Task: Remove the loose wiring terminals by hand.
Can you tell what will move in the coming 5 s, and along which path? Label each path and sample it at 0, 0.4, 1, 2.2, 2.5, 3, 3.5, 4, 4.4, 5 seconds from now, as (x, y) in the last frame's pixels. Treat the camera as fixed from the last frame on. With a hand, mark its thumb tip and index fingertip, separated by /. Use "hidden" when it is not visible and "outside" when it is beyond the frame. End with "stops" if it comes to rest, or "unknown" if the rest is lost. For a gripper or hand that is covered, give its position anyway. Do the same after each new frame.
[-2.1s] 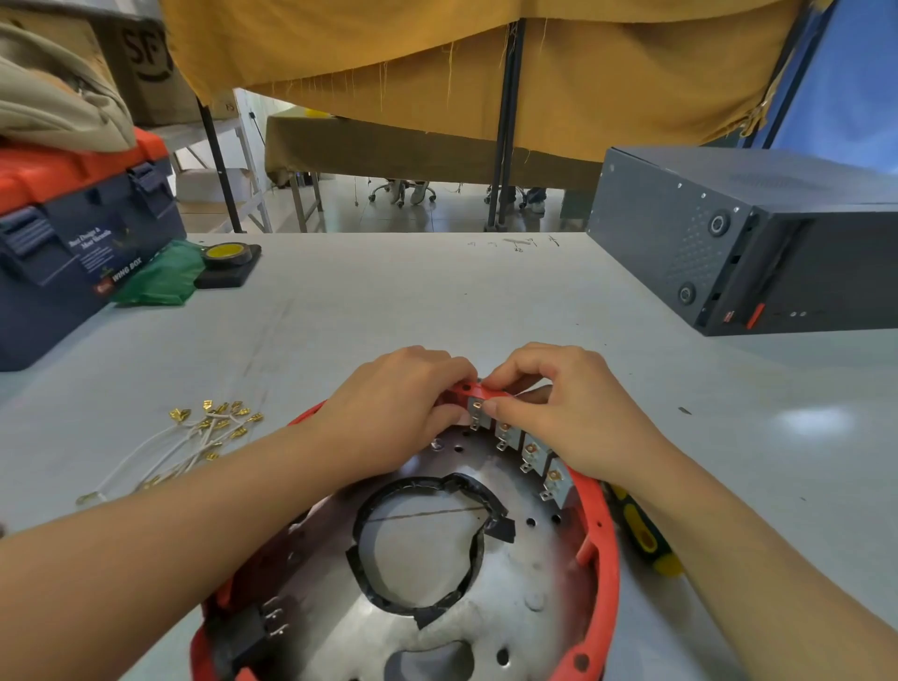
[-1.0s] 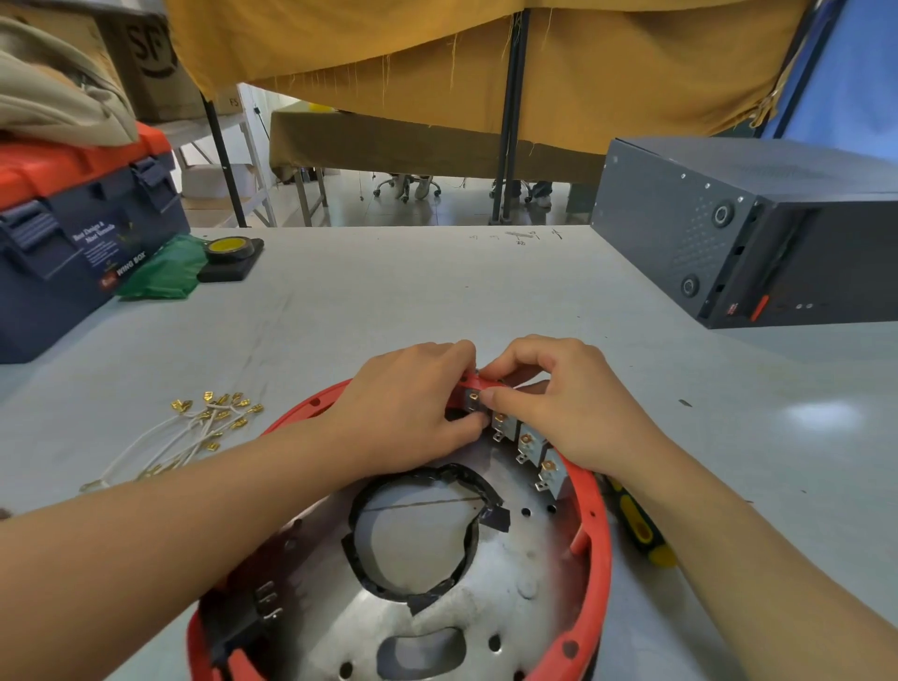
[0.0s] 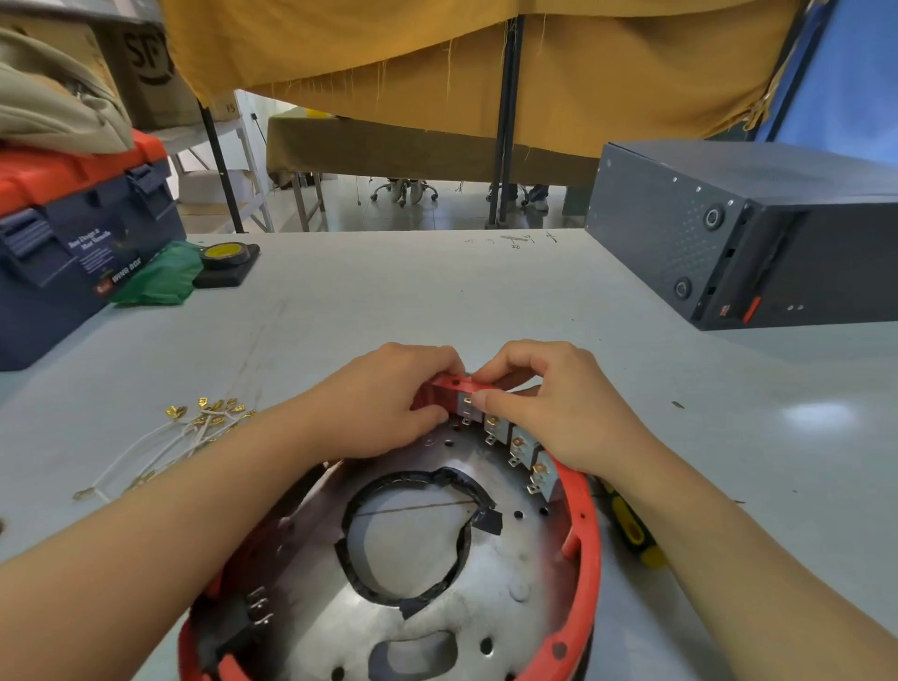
round red cooker base with metal plate: (396, 548) (394, 546) (394, 548) (396, 538) (396, 538) (413, 530) (410, 528) (403, 528) (390, 523) (378, 520)
small grey switch with terminals: (470, 406) (471, 404) (477, 377) (485, 345) (431, 320) (294, 370) stops
small grey switch with terminals: (495, 427) (495, 427) (495, 427) (495, 427) (495, 427) (495, 427) (495, 427) (495, 427) (474, 409) (458, 399)
left hand: (452, 411)/(462, 387) (465, 406)/(466, 385) (459, 384)/(455, 387) (483, 361)/(468, 348) (425, 346)/(433, 306) (300, 373)/(317, 349) (319, 356)/(336, 325) (477, 388)/(470, 371) (469, 383)/(442, 368) (452, 382)/(465, 364)
right hand: (468, 394)/(467, 386) (467, 393)/(468, 387) (467, 393)/(472, 385) (495, 354)/(485, 341) (473, 372)/(469, 342) (472, 397)/(457, 385) (471, 388)/(461, 377) (486, 371)/(478, 377) (479, 395)/(464, 360) (464, 394)/(462, 373)

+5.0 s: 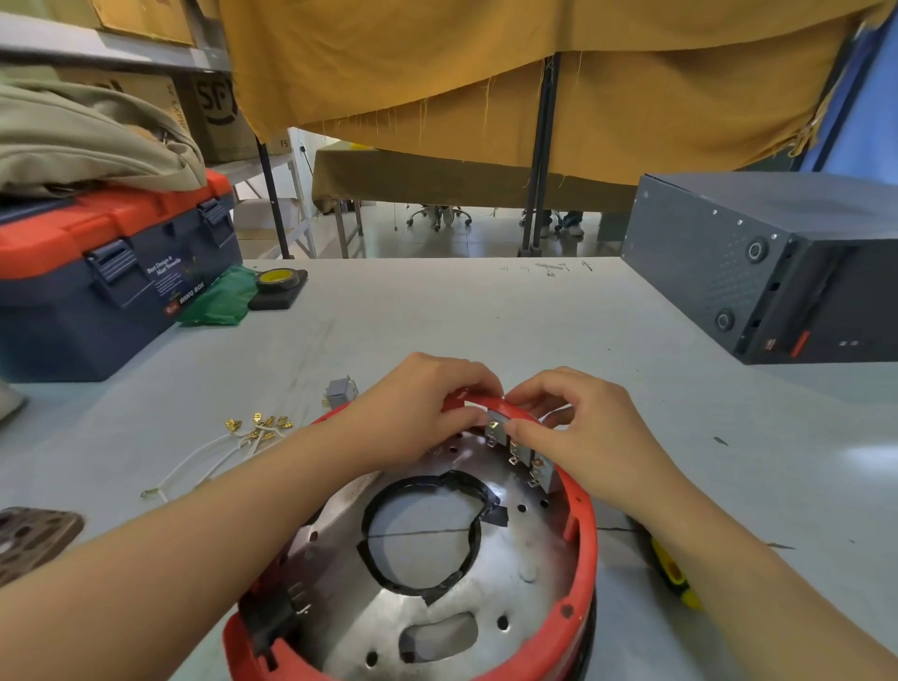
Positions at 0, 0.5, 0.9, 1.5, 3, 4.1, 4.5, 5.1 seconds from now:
small grey switch with terminals: (497, 427) (497, 427) (498, 428) (498, 426) (498, 427) (503, 423) (513, 405) (515, 401)
left hand: (490, 409)/(502, 392) (492, 403)/(499, 395) (488, 401)/(501, 392) (491, 426)/(499, 392) (506, 435)/(500, 395) (513, 427)/(499, 395) (511, 421)/(495, 395) (500, 416)/(513, 390)
right hand: (501, 421)/(499, 401) (506, 419)/(503, 403) (509, 414)/(504, 400) (509, 414)/(505, 404) (506, 412)/(505, 407) (526, 396)/(505, 389) (525, 397)/(508, 390) (516, 395)/(516, 393)

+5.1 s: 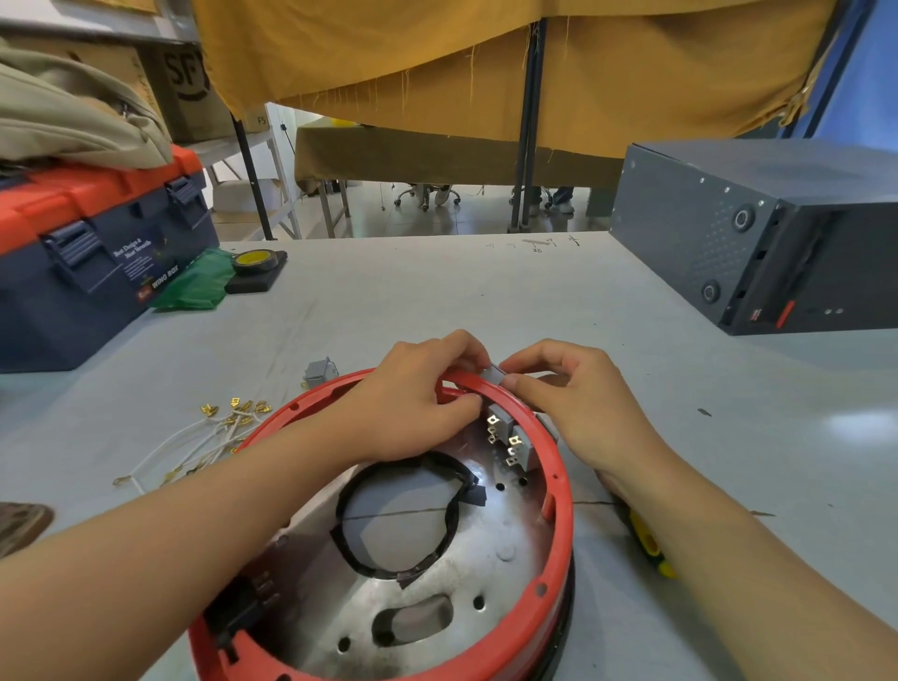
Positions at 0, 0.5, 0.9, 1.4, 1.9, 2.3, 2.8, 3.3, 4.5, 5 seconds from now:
round red cooker base with metal plate: (389, 524) (391, 527) (389, 519) (392, 518) (393, 520) (388, 526) (375, 515) stops
small grey switch with terminals: (492, 376) (503, 354) (412, 325) (364, 365) (364, 365) (364, 365) hidden hidden hidden hidden
left hand: (480, 392)/(493, 366) (502, 361)/(491, 345) (417, 340)/(419, 305) (374, 363)/(378, 355) (469, 369)/(482, 349) (483, 409)/(511, 381) (485, 410)/(505, 388) (487, 402)/(506, 387) (486, 411)/(509, 385) (503, 429)/(509, 391)
right hand: (497, 371)/(497, 369) (507, 362)/(508, 351) (486, 383)/(482, 372) (484, 387)/(478, 386) (499, 380)/(485, 390) (511, 381)/(500, 402) stops

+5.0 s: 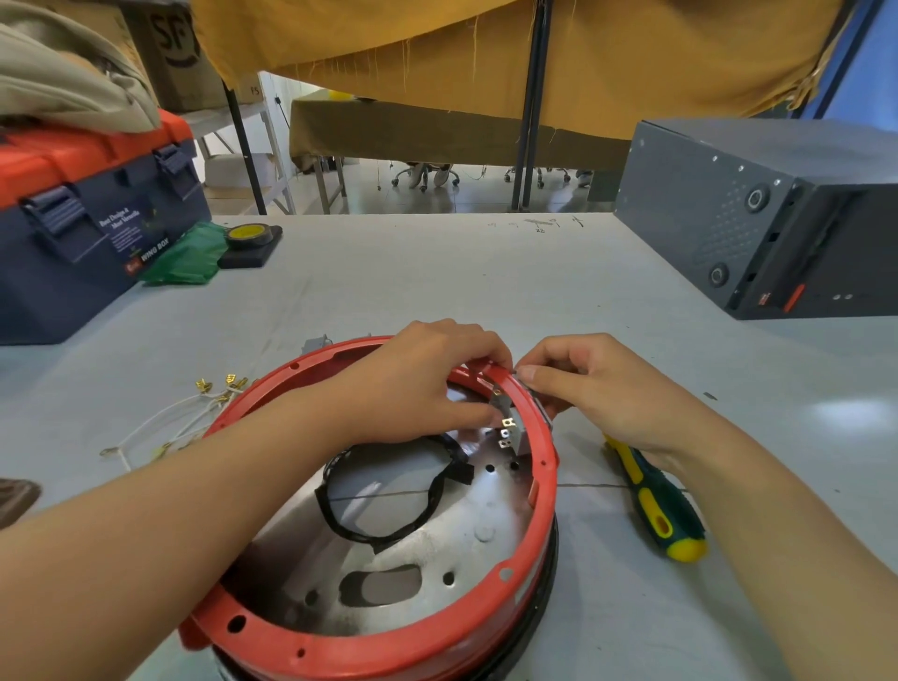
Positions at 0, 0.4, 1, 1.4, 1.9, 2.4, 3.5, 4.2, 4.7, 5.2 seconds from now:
round red cooker base with metal plate: (377, 496) (376, 495) (370, 499) (366, 495) (364, 499) (364, 499) (363, 493) (390, 513) (417, 529) (418, 529)
small grey switch with terminals: (504, 404) (505, 405) (523, 391) (527, 379) (508, 343) (402, 313) hidden hidden hidden hidden
small grey switch with terminals: (512, 433) (512, 433) (512, 433) (512, 433) (512, 433) (512, 433) (512, 433) (529, 423) (509, 400) (505, 401)
left hand: (507, 410)/(515, 370) (509, 407)/(509, 371) (502, 402)/(500, 375) (494, 397)/(509, 373) (510, 351)/(513, 308) (407, 323)/(420, 284) (460, 329)/(476, 323) (515, 419)/(510, 384) (496, 400)/(478, 378) (489, 385)/(490, 371)
right hand: (516, 366)/(504, 385) (514, 366)/(504, 384) (512, 365)/(515, 377) (521, 349)/(521, 359) (512, 334)/(512, 311) (507, 358)/(495, 353) (517, 389)/(506, 410) (519, 371)/(509, 396) (494, 383)/(491, 375) (493, 392)/(515, 374)

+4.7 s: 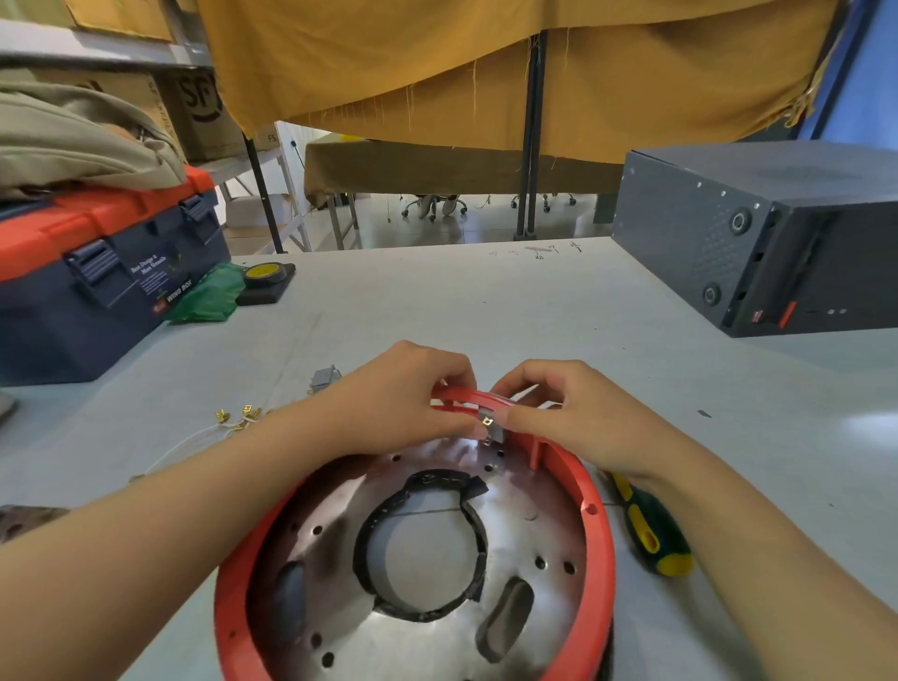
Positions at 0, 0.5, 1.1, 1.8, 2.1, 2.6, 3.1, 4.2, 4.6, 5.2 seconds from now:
small grey switch with terminals: (491, 423) (490, 425) (491, 424) (490, 423) (490, 423) (490, 422) (490, 422) (492, 419) (502, 397) (509, 391)
left hand: (489, 423)/(473, 403) (482, 409)/(483, 396) (489, 403)/(472, 394) (480, 422)/(475, 394) (487, 425)/(472, 394) (484, 421)/(469, 395) (484, 437)/(473, 396) (513, 429)/(477, 398) (513, 416)/(469, 399) (518, 426)/(480, 399)
right hand: (486, 407)/(484, 400) (485, 416)/(505, 398) (484, 418)/(506, 393) (486, 417)/(503, 392) (486, 418)/(504, 392) (489, 419)/(506, 393) (488, 419)/(506, 395) (498, 381)/(499, 408) (501, 382)/(501, 402) (511, 378)/(506, 369)

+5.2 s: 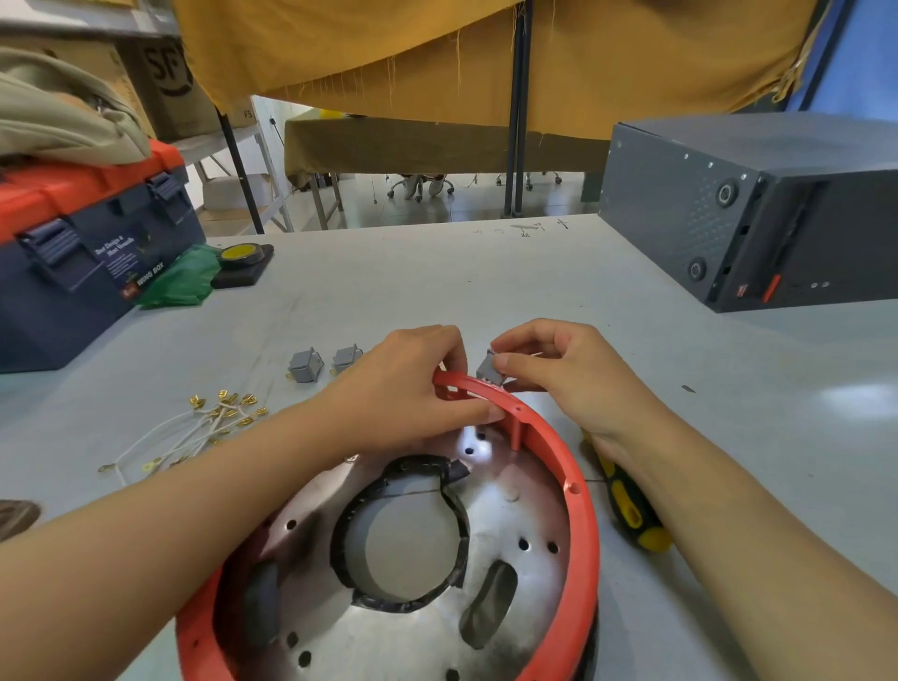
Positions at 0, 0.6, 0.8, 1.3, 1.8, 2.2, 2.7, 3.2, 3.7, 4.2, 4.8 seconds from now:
round red cooker base with metal plate: (389, 541) (392, 533) (395, 531) (396, 528) (406, 521) (402, 510) (411, 527) (415, 563) stops
small grey switch with terminals: (491, 369) (457, 339) (420, 328) (424, 356) (418, 353) hidden hidden hidden hidden hidden hidden
left hand: (501, 405)/(462, 377) (456, 344)/(459, 317) (424, 337)/(428, 308) (422, 354)/(437, 329) (369, 359)/(371, 355) (290, 423)/(262, 401) (315, 491)/(289, 443) (309, 452)/(322, 388) (353, 407)/(361, 394) (375, 400)/(355, 400) (372, 419)/(362, 387)
right hand: (494, 355)/(488, 346) (478, 358)/(471, 326) (462, 389)/(453, 363) (467, 389)/(456, 382) (473, 382)/(453, 371) (492, 368)/(462, 337) (521, 410)/(522, 402) (418, 432)/(407, 371) (343, 439)/(332, 373) (351, 409)/(347, 363) (362, 402)/(360, 370)

